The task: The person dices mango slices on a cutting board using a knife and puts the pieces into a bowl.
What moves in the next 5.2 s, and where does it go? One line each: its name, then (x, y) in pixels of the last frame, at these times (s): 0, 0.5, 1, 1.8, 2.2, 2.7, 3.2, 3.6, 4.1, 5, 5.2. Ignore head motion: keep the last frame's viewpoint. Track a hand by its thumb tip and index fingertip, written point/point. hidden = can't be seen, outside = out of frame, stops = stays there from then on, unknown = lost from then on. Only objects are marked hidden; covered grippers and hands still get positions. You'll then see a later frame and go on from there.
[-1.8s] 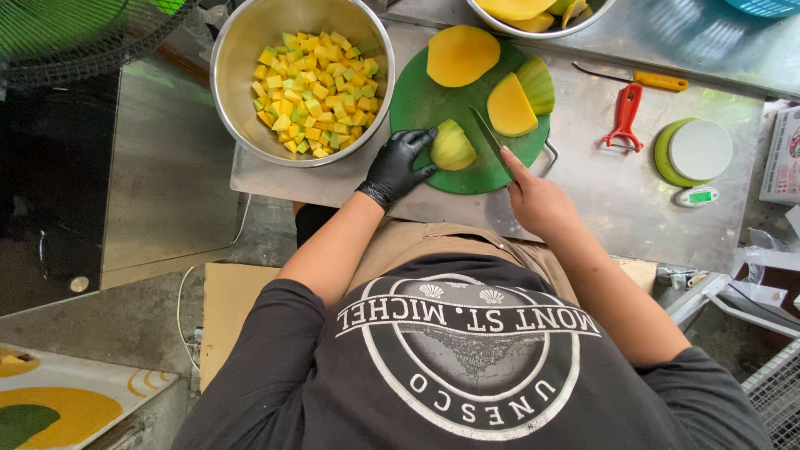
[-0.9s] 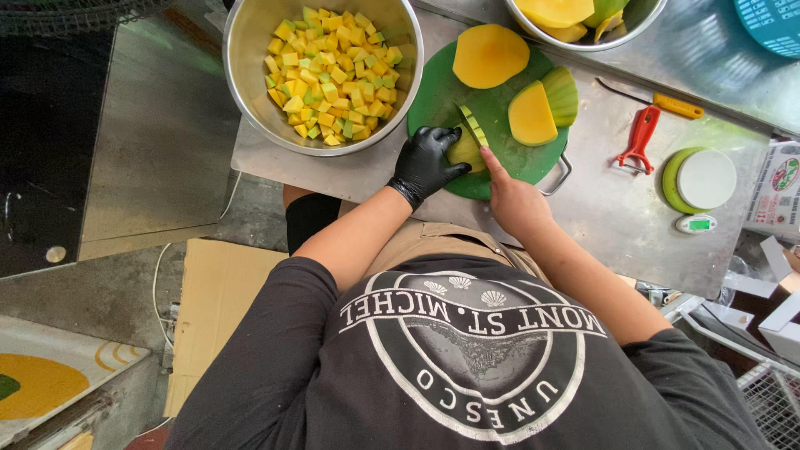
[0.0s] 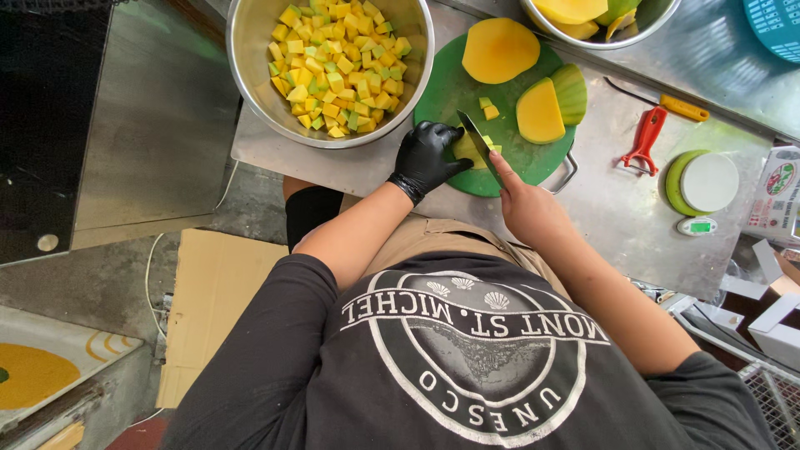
black-handled kitchen knife: (488, 155) (481, 146) (477, 148) (525, 179) (500, 177) (489, 173) (412, 100) (466, 122) (536, 216) (504, 193) (483, 181)
pale green peeled mango piece: (472, 148) (468, 146) (475, 136) (477, 138) (489, 140) (490, 130) (399, 34) (358, 59) hidden hidden hidden
left hand: (468, 164)/(456, 134) (465, 165)/(454, 135) (459, 158)/(446, 139) (466, 143)/(450, 118) (512, 153)/(496, 97) (501, 130)/(503, 104) (423, 40)/outside (363, 27)/(366, 8) (467, 153)/(478, 124) (475, 153)/(482, 128) (466, 140)/(469, 112)
right hand: (503, 194)/(498, 150) (492, 178)/(491, 134) (496, 189)/(488, 145) (529, 211)/(536, 165) (501, 196)/(512, 160) (485, 189)/(491, 151) (423, 124)/(428, 67) (470, 147)/(473, 92) (541, 234)/(548, 199) (513, 210)/(517, 174) (491, 192)/(491, 152)

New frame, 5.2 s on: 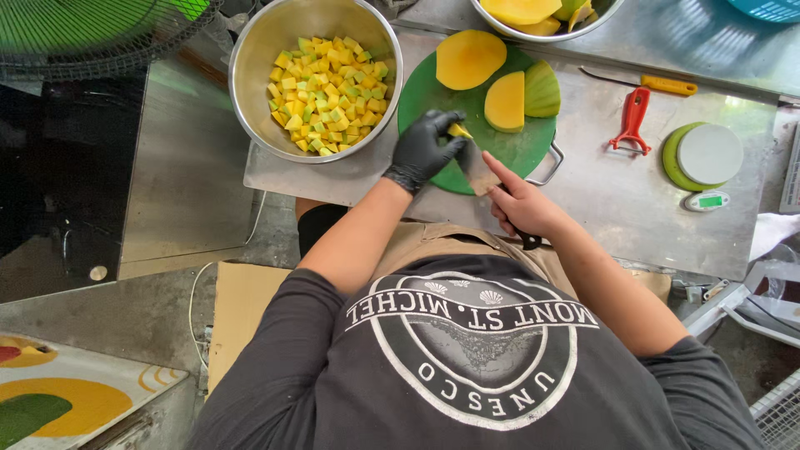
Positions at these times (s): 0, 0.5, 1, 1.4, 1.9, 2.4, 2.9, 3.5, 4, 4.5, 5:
black-handled kitchen knife: (482, 179) (536, 149) (562, 185) (564, 191) (508, 160) (500, 150) (488, 157) (481, 156) (480, 168) (511, 145) (526, 167)
yellow mango slice: (505, 103) (505, 103) (510, 92) (509, 136) (466, 144) (466, 144) (460, 147) (462, 139) (463, 142) (460, 140) (459, 138)
left hand: (462, 143)/(462, 116) (460, 119)/(492, 99) (476, 146)/(510, 132) (478, 151)/(498, 122) (472, 173)/(463, 125) (469, 172)/(457, 127) (457, 152)/(450, 137) (460, 152)/(446, 141) (459, 153)/(443, 143) (464, 149)/(442, 124) (502, 142)/(462, 102)
right hand: (491, 189)/(487, 151) (534, 180)/(551, 123) (566, 209)/(576, 165) (566, 213)/(577, 169) (523, 195)/(516, 152) (514, 193)/(511, 148) (504, 195)/(499, 152) (492, 200)/(488, 156) (499, 201)/(491, 156) (511, 191)/(521, 143) (529, 203)/(533, 156)

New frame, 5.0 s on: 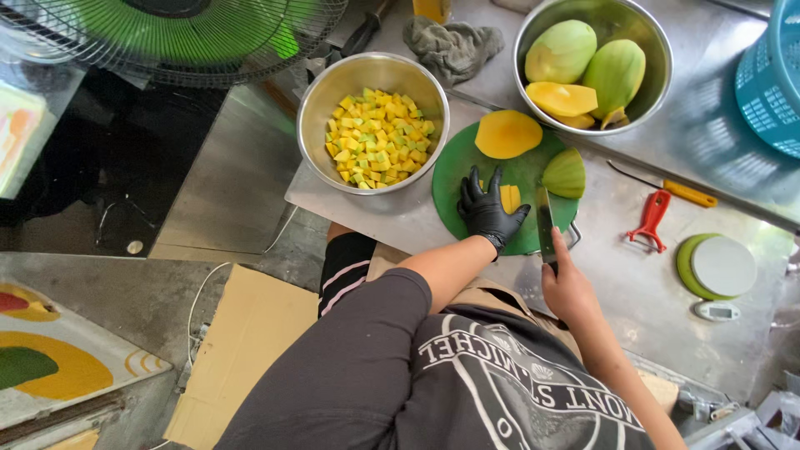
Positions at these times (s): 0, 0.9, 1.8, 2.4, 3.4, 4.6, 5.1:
black-handled kitchen knife: (546, 235) (540, 222) (527, 217) (515, 210) (506, 196) (497, 201) (493, 202)
yellow mango slice: (505, 199) (489, 208) (497, 208) (493, 203) (492, 202) (493, 196) (497, 194)
left hand: (526, 208)/(496, 165) (483, 185)/(465, 149) (504, 244)/(486, 171) (502, 240)/(476, 167) (492, 237)/(472, 175) (485, 221)/(470, 182) (484, 219)/(475, 187)
right hand: (544, 269)/(555, 227) (542, 255)/(551, 215) (528, 249)/(535, 209) (526, 251)/(527, 209) (516, 235)/(518, 194) (512, 241)/(510, 199) (506, 247)/(506, 206)

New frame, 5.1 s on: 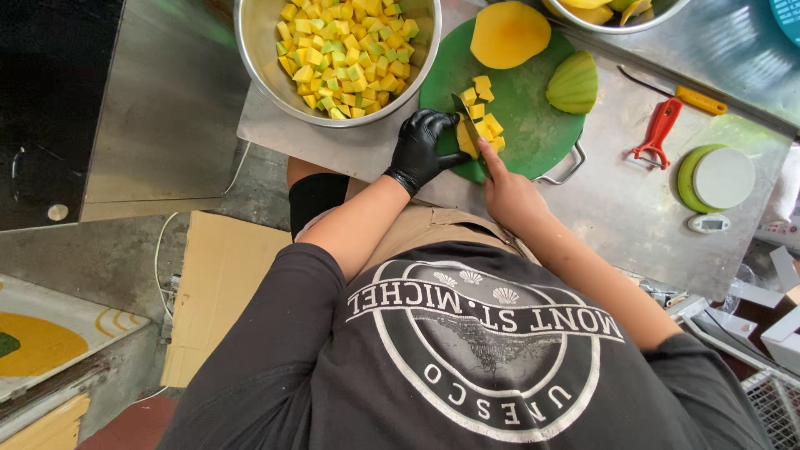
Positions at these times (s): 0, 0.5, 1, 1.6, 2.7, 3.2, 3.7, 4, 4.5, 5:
black-handled kitchen knife: (474, 135) (494, 127) (502, 164) (504, 140) (536, 173) (519, 184) (468, 157) (451, 117) (624, 202) (555, 197)
yellow mango slice: (478, 125) (474, 123) (488, 128) (496, 85) hidden hidden hidden hidden hidden hidden
ridged green mango chunk: (572, 84) (572, 84) (572, 84) (572, 84) (572, 84) (572, 84) (572, 84) (572, 84) (575, 100) (489, 137)
left hand: (465, 154)/(453, 119) (464, 141)/(446, 112) (512, 152)/(486, 81) (509, 93)/(511, 55) (500, 133)/(501, 110) (501, 187)/(502, 121) (457, 103)/(467, 83) outside (553, 102)/(580, 88) (499, 120)/(490, 106)
right hand: (489, 184)/(489, 138) (504, 177)/(507, 132) (506, 183)/(516, 149) (496, 153)/(507, 110) (541, 186)/(552, 155) (529, 197)/(534, 164) (469, 170)/(467, 125) (458, 150)/(461, 86) (618, 225)/(656, 187) (552, 218)/(578, 177)

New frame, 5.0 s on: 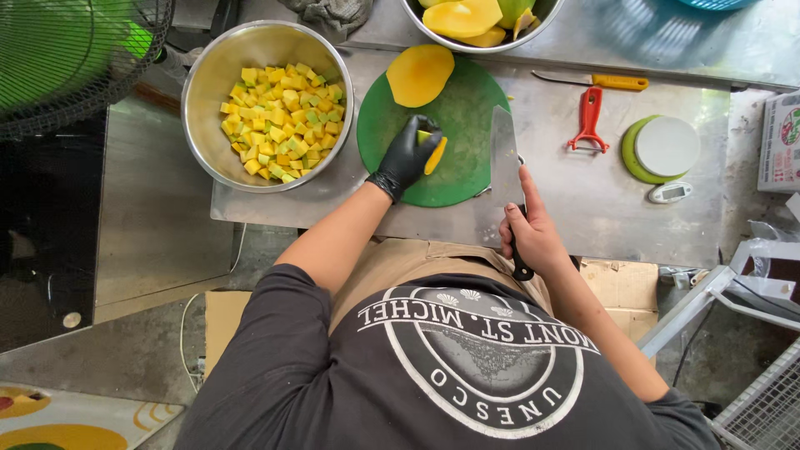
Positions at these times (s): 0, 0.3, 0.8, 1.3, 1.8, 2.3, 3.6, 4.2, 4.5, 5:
black-handled kitchen knife: (508, 190) (501, 188) (494, 193) (491, 176) (512, 182) (501, 178) (479, 183) (472, 170) stops
ridged green mango chunk: (431, 150) (436, 152) (440, 136) (434, 152) (446, 161) (444, 160) (449, 165) stops
left hand: (442, 134)/(433, 124) (436, 137)/(432, 133) (445, 149)/(447, 142) (431, 166)/(433, 127) (449, 181)/(463, 136) (450, 145)/(434, 160) (452, 179)/(439, 153) (455, 177)/(441, 155) (457, 179)/(442, 160) (454, 175)/(438, 136)
right hand: (508, 209)/(523, 168) (505, 204)/(516, 165) (497, 210)/(507, 170) (492, 193)/(501, 154) (513, 200)/(526, 163) (502, 192)/(512, 152) (493, 213)/(486, 170) (492, 212)/(482, 169) (482, 211)/(478, 169) (478, 200)/(489, 193)

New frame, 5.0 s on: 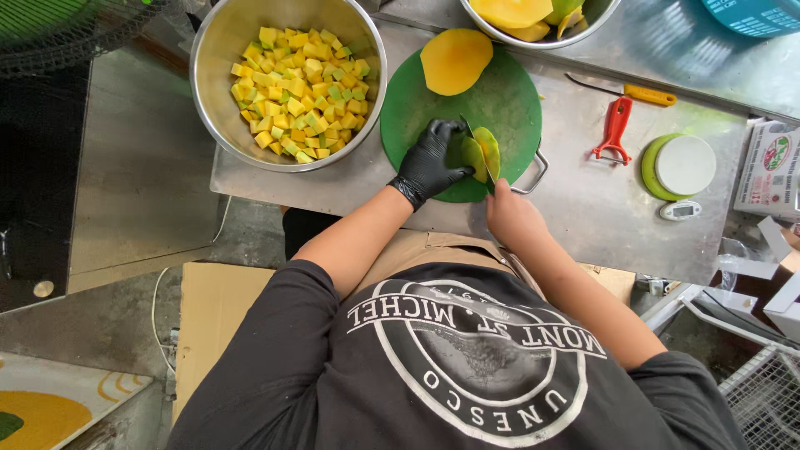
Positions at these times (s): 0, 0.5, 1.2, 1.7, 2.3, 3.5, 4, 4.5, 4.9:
black-handled kitchen knife: (484, 165) (504, 147) (465, 155) (474, 164) (473, 167) (474, 190) (492, 170) (476, 156) (475, 163)
ridged green mango chunk: (476, 156) (466, 147) (454, 152) (455, 161) (461, 152) (461, 163) (469, 157) (455, 148) (452, 151)
yellow mango wedge: (490, 150) (507, 108) stops
left hand: (470, 170)/(459, 127) (471, 161)/(454, 126) (447, 171)/(443, 153) (450, 185)/(452, 143) (438, 167)/(479, 116) (438, 174)/(477, 160) (467, 173)/(465, 137) (447, 170)/(439, 131) (449, 167)/(443, 141)
right hand: (490, 198)/(501, 192) (505, 175)/(512, 129) (477, 201)/(476, 159) (486, 203)/(483, 162) (487, 210)/(485, 166) (499, 238)/(490, 195) (497, 215)/(500, 171) (494, 197)/(488, 155) (491, 194)/(480, 152)

